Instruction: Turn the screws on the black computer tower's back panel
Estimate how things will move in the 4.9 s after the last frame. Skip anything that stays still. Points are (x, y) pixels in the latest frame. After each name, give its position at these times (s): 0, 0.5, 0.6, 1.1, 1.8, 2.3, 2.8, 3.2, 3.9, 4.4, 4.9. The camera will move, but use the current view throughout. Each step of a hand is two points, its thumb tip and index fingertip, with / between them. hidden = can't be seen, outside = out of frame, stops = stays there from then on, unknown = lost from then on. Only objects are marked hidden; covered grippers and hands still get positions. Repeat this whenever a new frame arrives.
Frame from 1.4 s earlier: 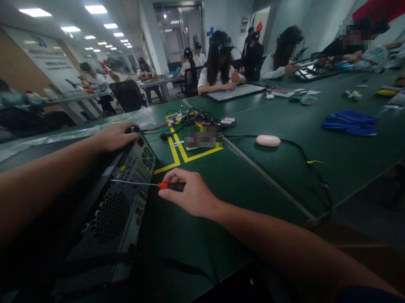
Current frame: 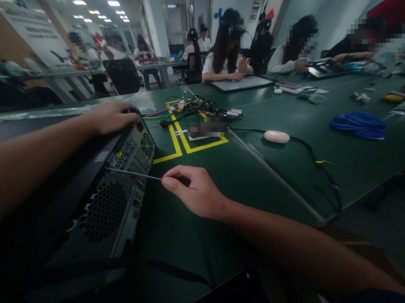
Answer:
right hand: (161, 182)/(163, 184) (161, 190)/(167, 180) (161, 191)/(167, 181) (162, 189)/(166, 180) (160, 192)/(167, 180) (162, 190)/(167, 181) (162, 189)/(166, 181) (161, 186)/(164, 182) (162, 190)/(168, 181) stops

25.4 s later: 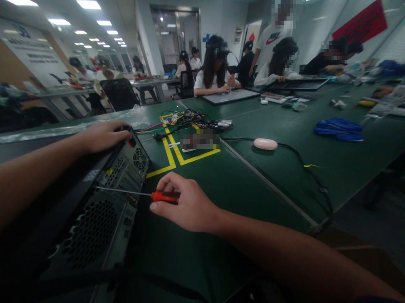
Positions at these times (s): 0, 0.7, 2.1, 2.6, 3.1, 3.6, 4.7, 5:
right hand: (149, 209)/(157, 196) (152, 206)/(157, 197) (148, 211)/(157, 196) (150, 205)/(156, 196) (153, 191)/(154, 195) (149, 205)/(158, 193) (154, 205)/(157, 195) (154, 204)/(158, 195)

